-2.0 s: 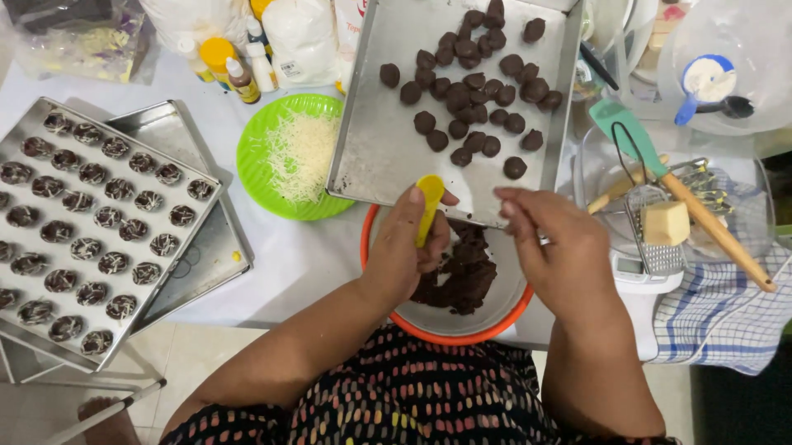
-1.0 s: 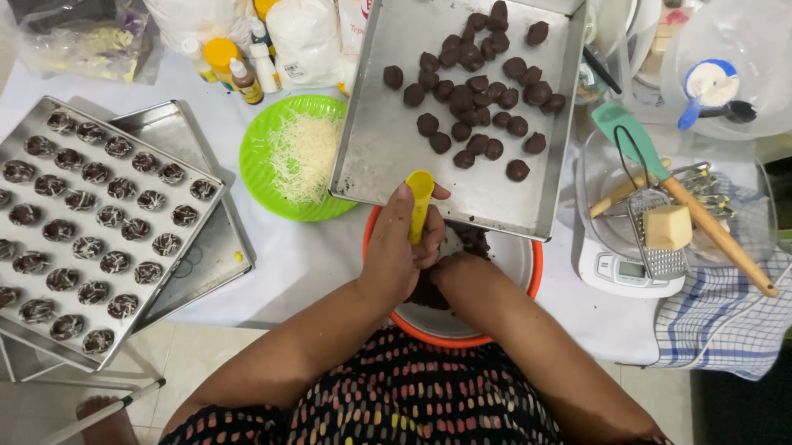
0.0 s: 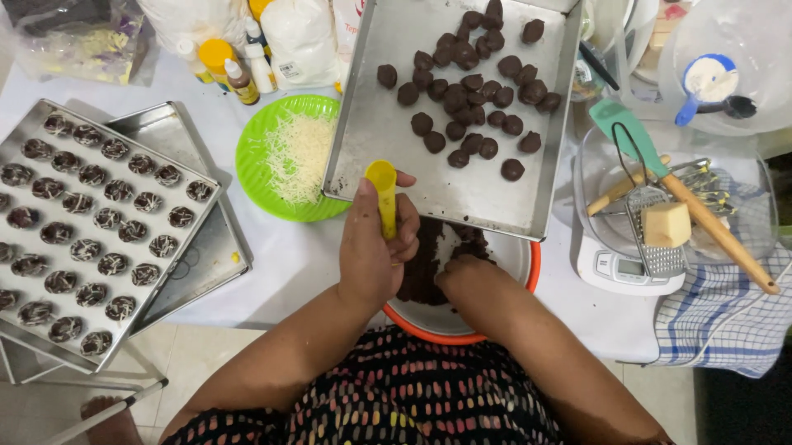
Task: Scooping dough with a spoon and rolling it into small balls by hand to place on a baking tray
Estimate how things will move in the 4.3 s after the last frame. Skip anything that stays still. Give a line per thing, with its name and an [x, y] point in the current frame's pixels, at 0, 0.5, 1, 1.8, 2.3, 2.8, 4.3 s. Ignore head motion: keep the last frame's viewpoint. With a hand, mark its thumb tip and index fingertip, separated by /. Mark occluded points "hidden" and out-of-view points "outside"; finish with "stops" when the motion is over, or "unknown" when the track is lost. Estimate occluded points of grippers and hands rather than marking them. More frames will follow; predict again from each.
yellow measuring spoon: [385, 190] [447, 217] [445, 246] [441, 244] [440, 232] [440, 236] [449, 251]
chocolate dough ball: hidden [499, 240] [472, 229] [456, 220] [453, 209] [453, 216] [466, 235]
left hand: [361, 179]/[412, 182] [440, 212]/[460, 212] [457, 213]/[473, 219] [442, 205]/[473, 223] [437, 199]/[470, 223] [435, 204]/[460, 244] [448, 210]/[484, 259]
right hand: [456, 290]/[452, 289] [486, 249]/[492, 223] [464, 235]/[466, 209] [469, 234]/[463, 203] [476, 237]/[472, 195] [458, 233]/[457, 193] [518, 229]/[500, 238]

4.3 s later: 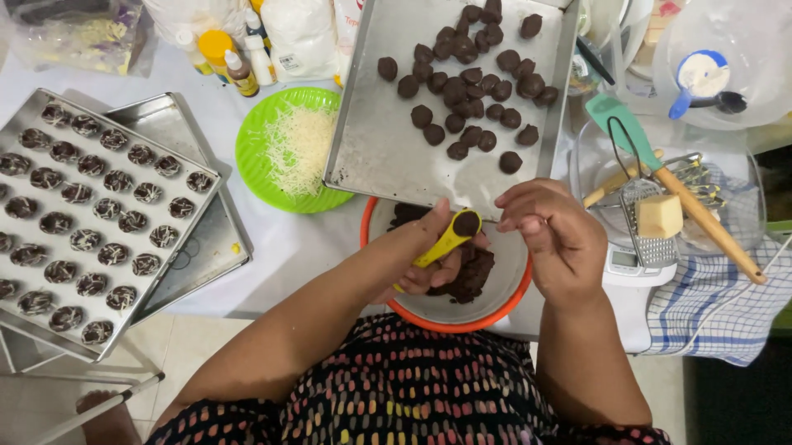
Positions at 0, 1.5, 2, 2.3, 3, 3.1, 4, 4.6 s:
yellow measuring spoon: [449, 239] [444, 213] [416, 189] [397, 177] [403, 184] [405, 187] [450, 223] [450, 229]
chocolate dough ball: [465, 224] [525, 212] [491, 21] stops
chocolate dough ball: hidden hidden hidden hidden hidden [423, 261] [472, 217] [465, 215]
left hand: [449, 198]/[483, 247] [435, 183]/[474, 221] [403, 169]/[446, 186] [380, 157]/[426, 168] [391, 165]/[431, 179] [392, 167]/[431, 180] [449, 201]/[470, 218] [452, 206]/[472, 233]
right hand: [517, 215]/[500, 225] [517, 217]/[535, 209] [504, 201]/[493, 199] [411, 294]/[399, 256] [431, 270]/[416, 258] [438, 266]/[425, 243] [466, 238]/[477, 189] [468, 215]/[466, 205]

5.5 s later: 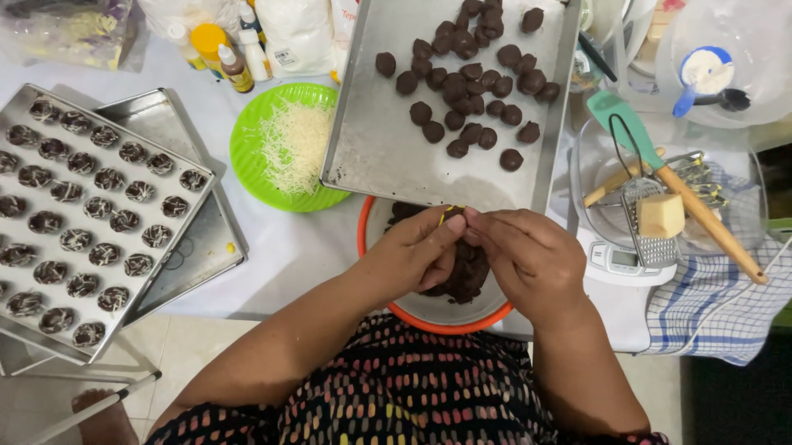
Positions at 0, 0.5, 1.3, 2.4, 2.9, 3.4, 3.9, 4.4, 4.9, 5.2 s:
yellow measuring spoon: [445, 221] [443, 231] [440, 221] [439, 231] [435, 225] [443, 229] [449, 236] [435, 211] [405, 190] [413, 193]
chocolate dough ball: [458, 216] [457, 213] [452, 203] [450, 211] [446, 207] [456, 213] [529, 235] [684, 283] [389, 24] [389, 24]
left hand: [456, 220]/[477, 234] [449, 190]/[469, 252] [425, 186]/[474, 210] [433, 201]/[468, 228] [425, 195]/[461, 223] [429, 200]/[465, 235] [451, 210]/[463, 256] [423, 184]/[467, 218] [388, 171]/[437, 187] [395, 172]/[444, 188]
right hand: [471, 226]/[469, 217] [473, 233]/[481, 218] [481, 228]/[487, 210] [480, 212]/[449, 195] [468, 207]/[449, 200] [457, 232]/[467, 185] [465, 214]/[461, 199] [637, 288]/[713, 280] [470, 248]/[452, 232] [453, 287]/[433, 257]

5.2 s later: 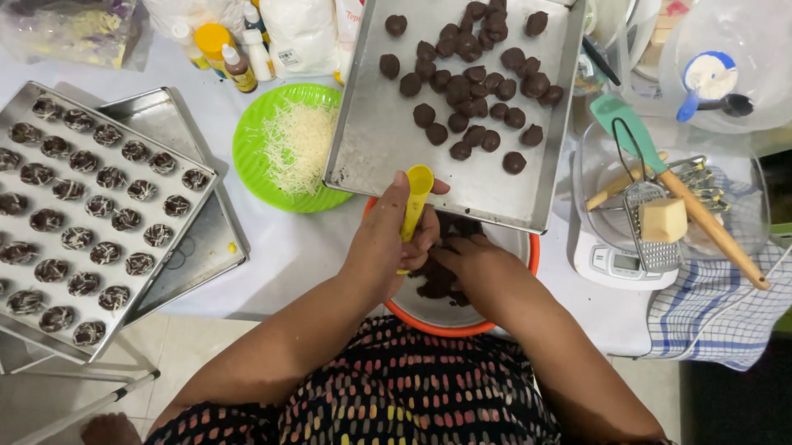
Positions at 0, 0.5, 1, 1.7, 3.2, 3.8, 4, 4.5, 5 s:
yellow measuring spoon: [417, 194] [420, 199] [441, 212] [446, 237] [451, 239] stops
chocolate dough ball: hidden hidden [492, 237] [472, 223] [462, 217] [466, 220] [467, 218] [470, 222] [464, 227]
left hand: [399, 173]/[448, 190] [407, 179]/[448, 196] [434, 192]/[465, 220] [452, 213]/[478, 223] [455, 215]/[479, 236] [450, 201]/[466, 260] [451, 208]/[454, 272] [453, 217]/[486, 226] [453, 216]/[481, 255]
right hand: [456, 289]/[435, 259] [456, 264]/[446, 255] [483, 257]/[490, 212] [466, 247]/[474, 205] [476, 220]/[476, 220] [458, 230]/[473, 206] [459, 223]/[471, 204] [468, 214]/[477, 209] [469, 213]/[475, 210]

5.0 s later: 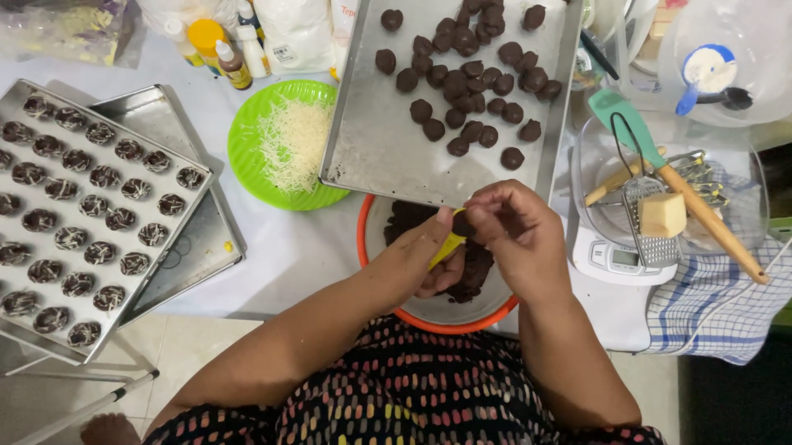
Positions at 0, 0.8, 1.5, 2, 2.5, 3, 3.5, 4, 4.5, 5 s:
yellow measuring spoon: [449, 241] [450, 239] [449, 229] [444, 215] [426, 204] [429, 195] [420, 193] [419, 193] [436, 203] [439, 204]
chocolate dough ball: [462, 224] [465, 218] [570, 221] [702, 225] [513, 32] stops
chocolate dough ball: hidden hidden hidden hidden hidden hidden hidden [471, 239] [490, 241] [504, 221]
left hand: [450, 213]/[479, 252] [449, 208]/[481, 234] [436, 195]/[477, 231] [432, 189]/[472, 223] [416, 180]/[460, 201] [417, 175]/[458, 196] [410, 172]/[448, 189] [408, 175]/[445, 191] [432, 189]/[457, 208] [432, 191]/[460, 210]
right hand: [466, 210]/[472, 207] [457, 231]/[471, 195] [468, 207]/[467, 193] [637, 244]/[732, 240] [486, 216]/[476, 204] [433, 272]/[432, 254] [451, 270]/[442, 247] [481, 251]/[468, 227] [489, 242]/[472, 227] [492, 243]/[493, 201]

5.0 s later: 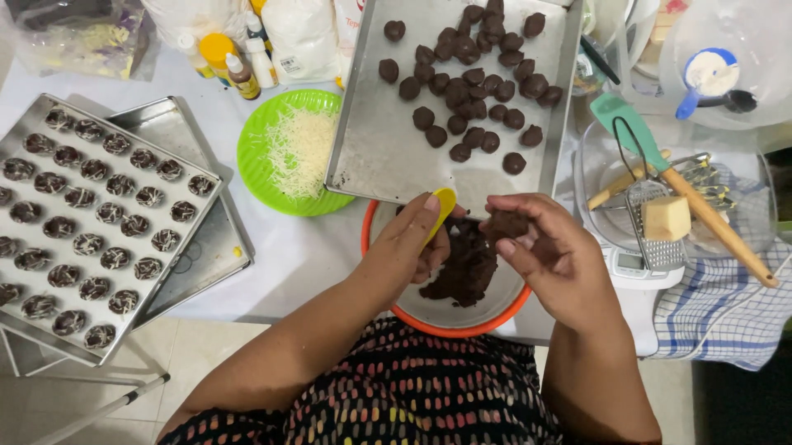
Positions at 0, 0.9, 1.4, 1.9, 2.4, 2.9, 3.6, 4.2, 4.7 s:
yellow measuring spoon: [441, 209] [454, 219] [443, 231] [452, 223] [444, 232] [439, 229] [436, 230] [435, 229] [443, 245]
chocolate dough ball: [505, 225] [477, 221] [454, 210] [459, 217] [454, 212] [449, 208] [444, 212] [447, 207] [462, 230]
left hand: [434, 197]/[463, 214] [458, 215]/[481, 230] [446, 204]/[470, 229] [455, 216]/[481, 228] [436, 200]/[478, 219] [432, 194]/[466, 211] [425, 205]/[467, 219] [420, 187]/[469, 224] [446, 216]/[472, 255]
right hand: [493, 247]/[493, 205] [468, 228]/[469, 208] [488, 225]/[490, 206] [466, 219]/[468, 216] [483, 231]/[488, 219] [480, 209]/[452, 202] [490, 210]/[448, 194] [479, 222]/[442, 209] [453, 246]/[458, 216]

